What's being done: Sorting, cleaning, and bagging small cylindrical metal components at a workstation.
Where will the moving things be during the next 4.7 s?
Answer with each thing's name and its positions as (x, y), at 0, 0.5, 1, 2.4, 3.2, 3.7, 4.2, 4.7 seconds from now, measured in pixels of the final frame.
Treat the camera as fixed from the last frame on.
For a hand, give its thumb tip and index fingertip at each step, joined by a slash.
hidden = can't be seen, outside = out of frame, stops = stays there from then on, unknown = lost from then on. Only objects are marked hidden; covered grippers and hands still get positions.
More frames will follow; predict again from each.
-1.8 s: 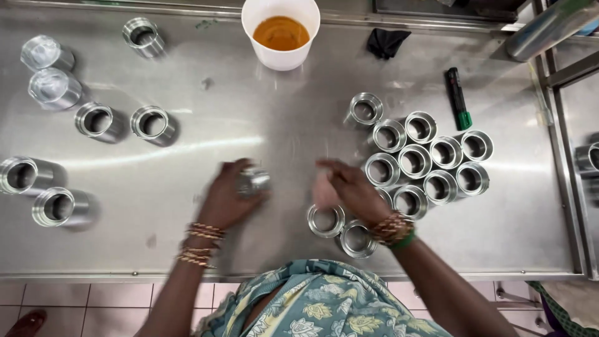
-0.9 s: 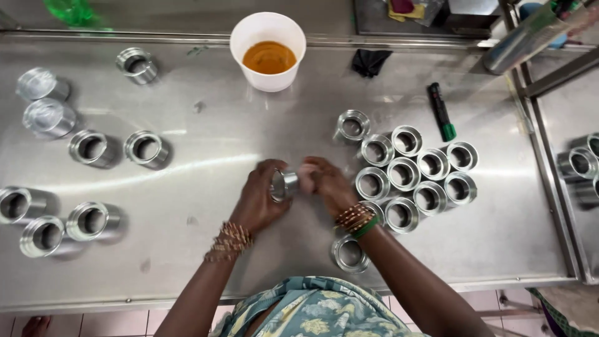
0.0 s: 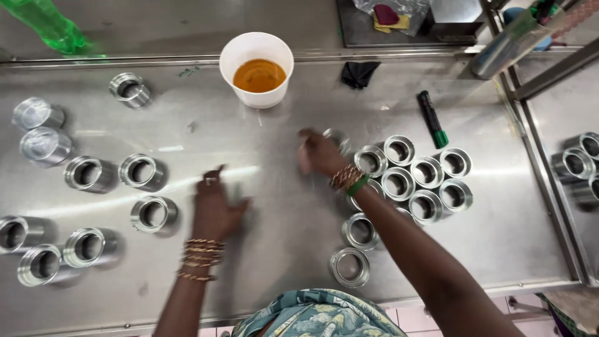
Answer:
pink sponge: (305, 157) (286, 190) hidden hidden (306, 179) (319, 200) (332, 220) (332, 210)
steel cylindrical cup: (335, 142) (254, 200) (282, 205) (156, 185) stops
steel cylindrical cup: (370, 161) (370, 161) (370, 161) (291, 214) (189, 150) stops
steel cylindrical cup: (369, 192) (369, 192) (369, 192) (369, 192) (266, 199) (284, 218) (169, 221) (169, 221)
steel cylindrical cup: (360, 230) (360, 230) (360, 230) (360, 230) (360, 230) (360, 230) (353, 235) (293, 236)
left hand: (248, 200)/(221, 164) (260, 214)/(247, 179) (281, 206)/(270, 186) (292, 215)/(271, 185) (273, 220)/(262, 185) (293, 222)/(269, 190) (263, 223)/(255, 183) (298, 233)/(314, 203)
right hand: (307, 143)/(300, 136) (289, 181)/(283, 174) (287, 184)/(275, 184) (288, 184)/(273, 187) (302, 174)/(299, 162) (287, 189)/(273, 194) (339, 207)/(326, 199) (320, 191)/(306, 188)

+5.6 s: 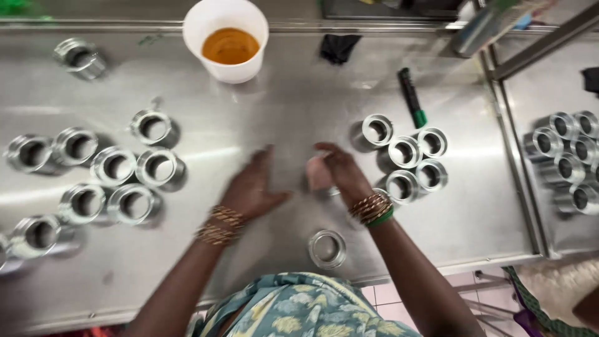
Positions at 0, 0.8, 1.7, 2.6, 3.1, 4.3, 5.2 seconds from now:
pink sponge: (318, 173) hidden (307, 172) (356, 196) (327, 180) (352, 166) (354, 171)
steel cylindrical cup: (329, 186) (288, 195) (198, 120) stops
steel cylindrical cup: (375, 131) (375, 131) (259, 194) (230, 183) (176, 202) stops
steel cylindrical cup: (386, 210) (386, 210) (386, 210) (376, 207) (271, 194) (266, 179) (203, 159)
steel cylindrical cup: (403, 153) (403, 153) (403, 153) (403, 153) (403, 153) (403, 153) (274, 200)
left hand: (286, 195)/(268, 145) (304, 209)/(285, 171) (265, 214)/(255, 174) (237, 205)/(218, 166) (281, 215)/(271, 177) (268, 200)/(257, 159) (289, 204)/(269, 183)
right hand: (330, 158)/(319, 146) (295, 172)/(278, 175) (309, 167)/(305, 153) (364, 183)/(352, 172) (332, 171)/(322, 161) (362, 156)/(362, 138) (287, 172)/(269, 172)

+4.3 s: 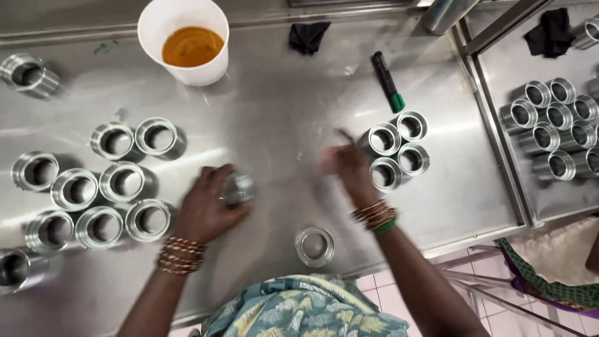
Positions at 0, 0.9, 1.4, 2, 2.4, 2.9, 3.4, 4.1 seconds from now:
pink sponge: (330, 160) (333, 165) (334, 168) (291, 168) (337, 157) (387, 145) (308, 182) (299, 176)
steel cylindrical cup: (238, 188) (167, 178) stops
steel cylindrical cup: (383, 139) (246, 212) (240, 159) (193, 129) stops
steel cylindrical cup: (385, 174) (385, 174) (387, 170) (245, 190) (259, 207) (204, 226) (195, 224) (195, 224)
steel cylindrical cup: (413, 159) (413, 159) (413, 159) (413, 159) (413, 159) (393, 163) (250, 210) (266, 194)
left hand: (248, 208)/(231, 167) (268, 210)/(247, 189) (253, 176)/(238, 142) (261, 211)/(243, 171) (250, 200)/(239, 197) (217, 244)/(210, 201) (269, 221)/(253, 183) (285, 207)/(264, 170)
right hand: (339, 149)/(337, 130) (262, 176)/(245, 179) (347, 160)/(334, 147) (301, 154)/(291, 145) (263, 179)/(249, 183) (402, 133)/(388, 128) (309, 168)/(300, 163) (308, 170)/(301, 154)

